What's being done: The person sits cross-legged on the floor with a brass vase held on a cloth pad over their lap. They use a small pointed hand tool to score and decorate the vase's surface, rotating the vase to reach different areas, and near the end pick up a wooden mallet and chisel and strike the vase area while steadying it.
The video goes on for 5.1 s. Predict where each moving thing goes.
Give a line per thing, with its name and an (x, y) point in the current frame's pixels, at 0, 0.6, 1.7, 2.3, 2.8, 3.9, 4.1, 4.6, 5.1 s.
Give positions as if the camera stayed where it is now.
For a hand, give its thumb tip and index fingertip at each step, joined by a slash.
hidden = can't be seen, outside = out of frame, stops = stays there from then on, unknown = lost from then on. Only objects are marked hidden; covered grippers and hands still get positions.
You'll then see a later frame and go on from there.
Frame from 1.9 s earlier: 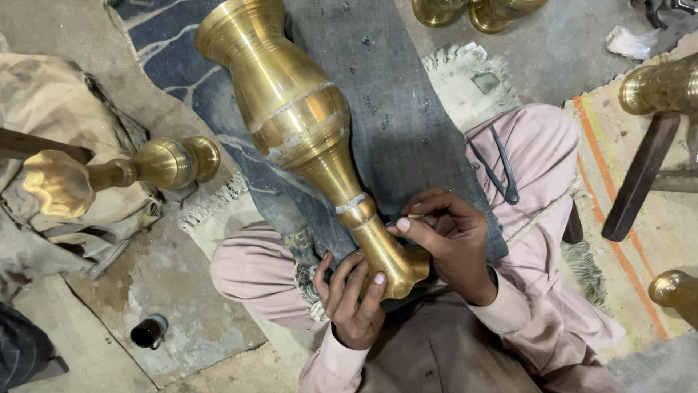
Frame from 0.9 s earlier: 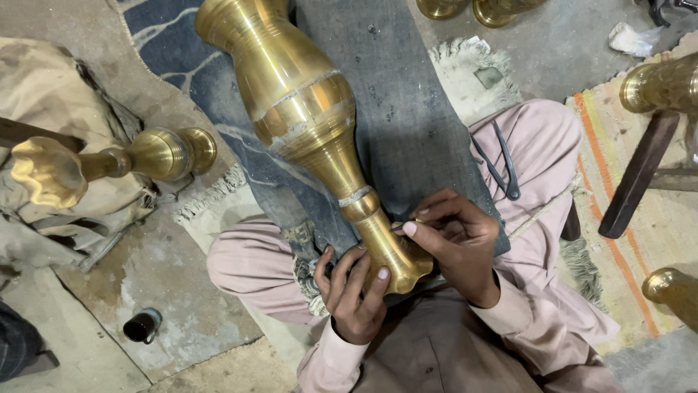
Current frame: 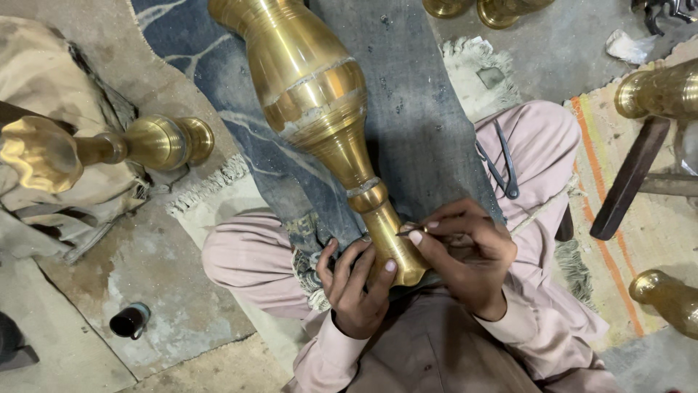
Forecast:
large brass vase with grey seams: (325, 129) (325, 129) (325, 129) (326, 130) (326, 130) (328, 125) (329, 124) (328, 111) (323, 104)
small pointed metal chisel: (417, 230) (421, 232) (421, 209) (420, 215) (423, 217) (416, 233) (414, 228) (543, 180) (496, 128)
metal dividers: (502, 166) (502, 166) (502, 166) (502, 166) (502, 166) (502, 166) (502, 166) (502, 166) (482, 134)
left hand: (378, 266)/(392, 259) (392, 267)/(400, 259) (388, 269)/(400, 259) (389, 267)/(399, 258) (393, 269)/(402, 259) (398, 268)/(408, 252) (395, 257)/(404, 245) (384, 220)/(384, 204) (367, 217)/(354, 205)
right hand: (421, 234)/(434, 228) (424, 238)/(438, 232) (424, 213)/(437, 205) (423, 218)/(437, 213) (425, 224)/(441, 218) (416, 242)/(427, 232) (417, 238)/(425, 229) (537, 180)/(534, 165) (468, 142)/(481, 119)

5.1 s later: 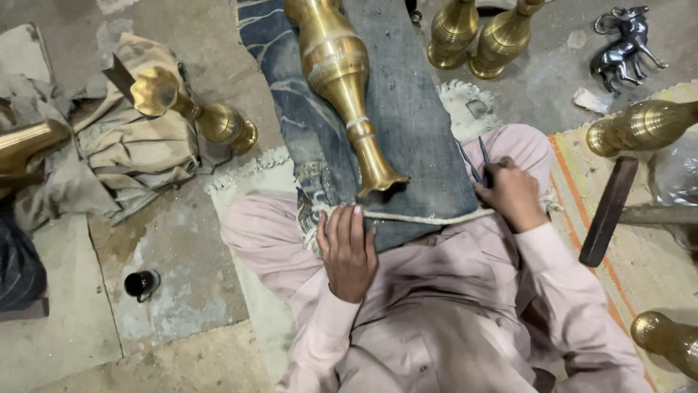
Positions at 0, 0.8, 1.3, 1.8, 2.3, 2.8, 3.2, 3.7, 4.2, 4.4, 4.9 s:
small pointed metal chisel: (493, 170) hidden hidden hidden hidden hidden hidden hidden (339, 148) (332, 129) (381, 117)
metal dividers: (477, 165) (489, 156) hidden hidden hidden hidden hidden hidden hidden hidden hidden
white rope with frayed ends: (431, 221) (432, 203) (463, 197) (457, 182) (445, 183) (437, 185) (427, 181) stops
tapered wooden mallet stick: hidden hidden hidden hidden hidden hidden (612, 217) (465, 173) (519, 110) (545, 109) (581, 84)
left hand: (370, 227)/(359, 207) (342, 191)/(340, 181) (340, 151)/(339, 143) (381, 189)/(391, 169) (405, 220)/(408, 199) (394, 246)/(413, 210) (408, 267)/(412, 245) (446, 234)/(446, 208) (342, 157)/(351, 147) (340, 141)/(337, 117) (385, 133)/(381, 99)
right hand: (468, 180)/(481, 163) (478, 165)/(496, 164) (582, 205)/(590, 202) (547, 198)/(565, 189) (552, 203)/(562, 194) (544, 209)/(555, 204) (606, 218)/(594, 230) (506, 241)/(455, 203) (514, 169)/(501, 164) (536, 182)/(535, 145) (546, 188)/(543, 140)

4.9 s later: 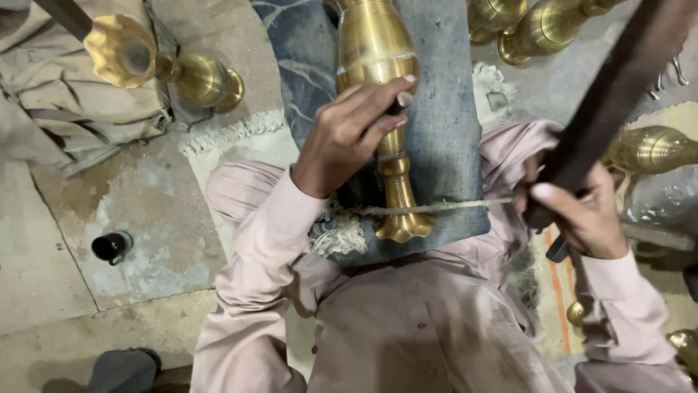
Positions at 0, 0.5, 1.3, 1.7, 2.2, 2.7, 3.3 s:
small pointed metal chisel: (399, 103) (409, 104) (373, 110) (358, 139) (370, 122) (419, 97) (378, 100)
tapered wooden mallet stick: (611, 98) (529, 73) (454, 74) (440, 97) (438, 82) (526, 96) (549, 72)
left hand: (399, 120)/(404, 83) (404, 118)/(411, 86) (380, 118)/(375, 111) (370, 123)/(362, 115) (380, 112)/(374, 119) (413, 113)/(419, 83) (397, 101)/(394, 86)
right hand: (544, 197)/(552, 143) (567, 158)/(595, 95) (572, 94)/(545, 34) (582, 84)/(522, 44) (536, 106)/(524, 27) (558, 141)/(580, 87) (532, 151)/(558, 118)

